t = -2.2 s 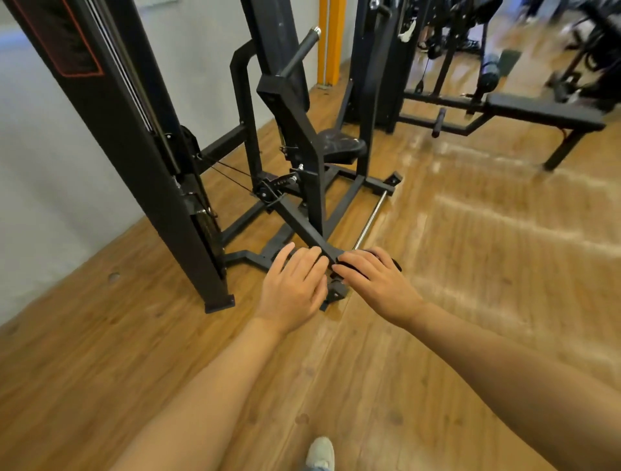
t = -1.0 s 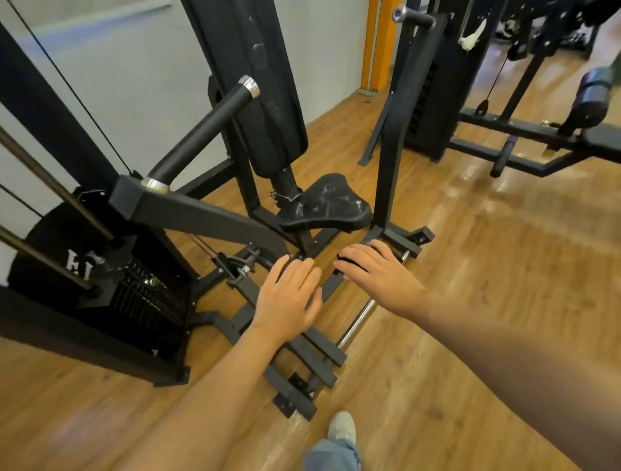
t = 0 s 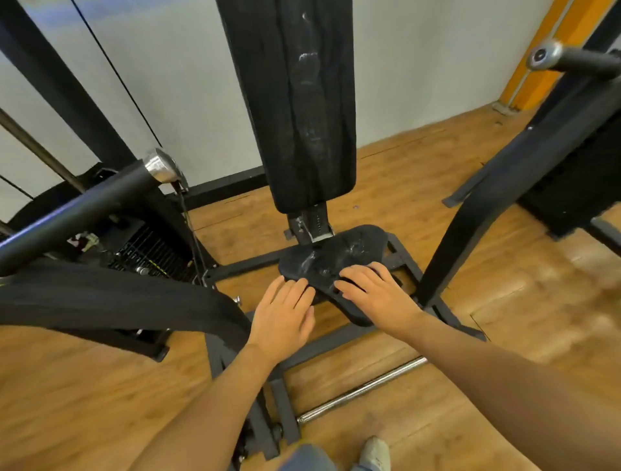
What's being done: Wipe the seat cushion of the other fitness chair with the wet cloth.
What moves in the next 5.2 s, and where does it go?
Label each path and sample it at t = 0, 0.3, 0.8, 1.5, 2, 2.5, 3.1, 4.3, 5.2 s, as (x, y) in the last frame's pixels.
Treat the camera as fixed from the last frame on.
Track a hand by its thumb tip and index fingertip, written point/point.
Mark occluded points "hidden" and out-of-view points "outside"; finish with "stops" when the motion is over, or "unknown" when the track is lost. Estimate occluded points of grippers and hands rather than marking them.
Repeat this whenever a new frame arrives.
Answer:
small dark cloth: (346, 283) (335, 263) (324, 250) (289, 248) (288, 260) (285, 262) (286, 263) (306, 248) (303, 251)
left hand: (309, 306)/(309, 291) (304, 284)/(302, 274) (308, 267)/(304, 260) (290, 268)/(284, 264) (294, 275)/(287, 268) (295, 277)/(288, 269) (296, 276)/(289, 269) (300, 261)/(288, 256) (300, 261)/(288, 255)
right hand: (349, 292)/(338, 282) (341, 271)/(328, 267) (344, 265)/(321, 249) (301, 260)/(288, 250) (290, 260)/(282, 256) (295, 261)/(289, 259) (290, 256)/(284, 253) (305, 247)/(294, 237) (306, 254)/(302, 246)

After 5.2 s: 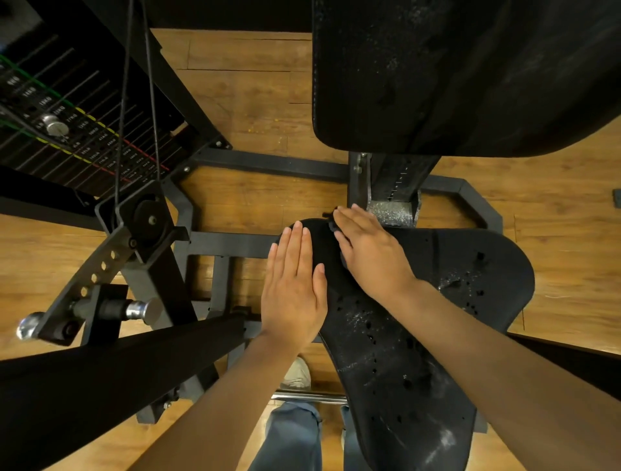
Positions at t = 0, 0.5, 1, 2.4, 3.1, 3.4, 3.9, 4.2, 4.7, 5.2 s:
small dark cloth: (337, 231) (351, 230) (354, 229) (388, 244) (399, 221) (408, 243) (422, 247) (434, 233) (440, 218) (456, 262)
left hand: (317, 262)/(302, 230) (319, 262)/(303, 228) (325, 262)/(301, 225) (332, 259)/(299, 226) stops
right hand: (340, 240)/(340, 217) (356, 241)/(353, 220) (355, 237)/(362, 223) (397, 252)/(395, 236) (406, 228)/(402, 214) (419, 255)/(417, 236) (432, 261)/(430, 239) (439, 251)/(437, 230) (446, 219)/(445, 200) (461, 274)/(460, 254)

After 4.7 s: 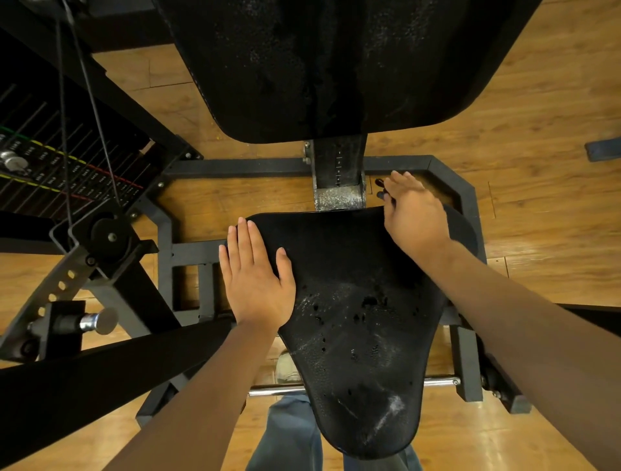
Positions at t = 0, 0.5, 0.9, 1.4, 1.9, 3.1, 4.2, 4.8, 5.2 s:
small dark cloth: (384, 195) (403, 236) (415, 224) (428, 198) (446, 212) (403, 281) (373, 267) (354, 236) (347, 271)
right hand: (389, 195)/(388, 176) (408, 246)/(406, 227) (418, 236)/(419, 211) (433, 203)/(435, 186) (450, 214)/(452, 197) (405, 296)/(401, 268) (378, 273)/(373, 245) (358, 244)/(354, 217) (351, 270)/(344, 249)

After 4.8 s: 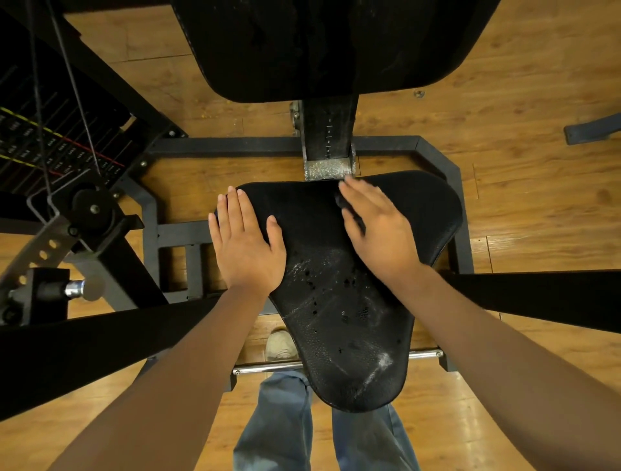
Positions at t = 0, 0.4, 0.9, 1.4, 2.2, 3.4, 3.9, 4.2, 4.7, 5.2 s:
small dark cloth: (344, 205) (338, 239) (340, 269) (322, 220) (303, 281) (253, 269) (247, 268) (249, 268) (274, 289) (280, 299)
left hand: (268, 217)/(235, 189) (267, 218)/(235, 191) (266, 215)/(234, 189) (268, 218)/(237, 187) (249, 232)/(240, 194) (241, 266)/(242, 199) (238, 267)/(238, 198) (241, 268)/(237, 199) (250, 268)/(236, 197) (255, 245)/(235, 198)
right hand: (348, 213)/(344, 186) (342, 237)/(334, 218) (340, 271)/(331, 246) (323, 229)/(319, 198) (307, 287)/(300, 259) (263, 273)/(256, 248) (255, 277)/(247, 249) (246, 267)/(244, 247) (284, 296)/(270, 272) (280, 297)/(271, 274)

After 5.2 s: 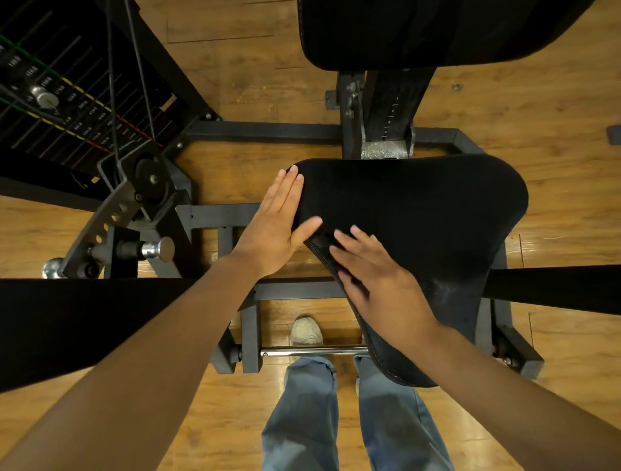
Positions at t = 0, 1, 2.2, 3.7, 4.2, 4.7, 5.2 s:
small dark cloth: (343, 273) (335, 230) (359, 233) (419, 284) (438, 292) (449, 234) (462, 235)
left hand: (319, 219)/(298, 172) (322, 212)/(295, 171) (324, 210)/(293, 171) (341, 210)/(291, 172) stops
right hand: (344, 270)/(335, 247) (340, 244)/(341, 214) (365, 238)/(364, 213) (423, 290)/(420, 258) (436, 303)/(441, 266) (451, 243)/(457, 211) (464, 236)/(467, 209)

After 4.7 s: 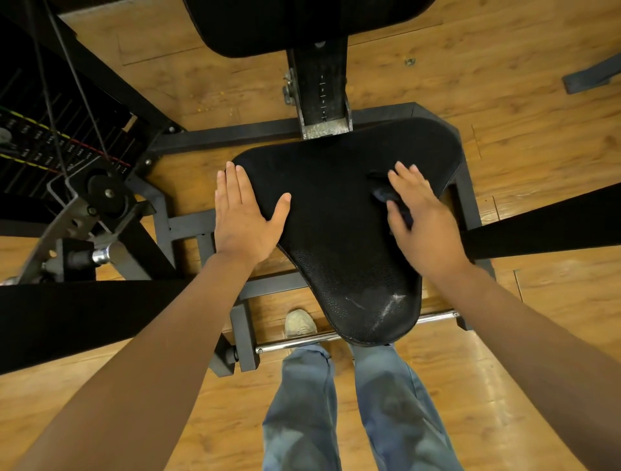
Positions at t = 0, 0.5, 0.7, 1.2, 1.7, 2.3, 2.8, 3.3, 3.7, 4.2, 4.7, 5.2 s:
small dark cloth: (388, 197) (401, 196) (399, 211) (383, 219) (368, 274) (362, 289) (344, 287) (317, 251) (311, 275) (344, 320) (334, 300) (354, 288)
right hand: (390, 205)/(392, 174) (402, 197)/(402, 171) (397, 218)/(404, 188) (385, 220)/(383, 200) (368, 273)/(362, 246) (360, 292)/(354, 260) (346, 297)/(340, 258) (320, 255)/(325, 226) (316, 272)/(319, 241) (352, 331)/(352, 287) (329, 295)/(338, 259) (357, 286)/(359, 257)

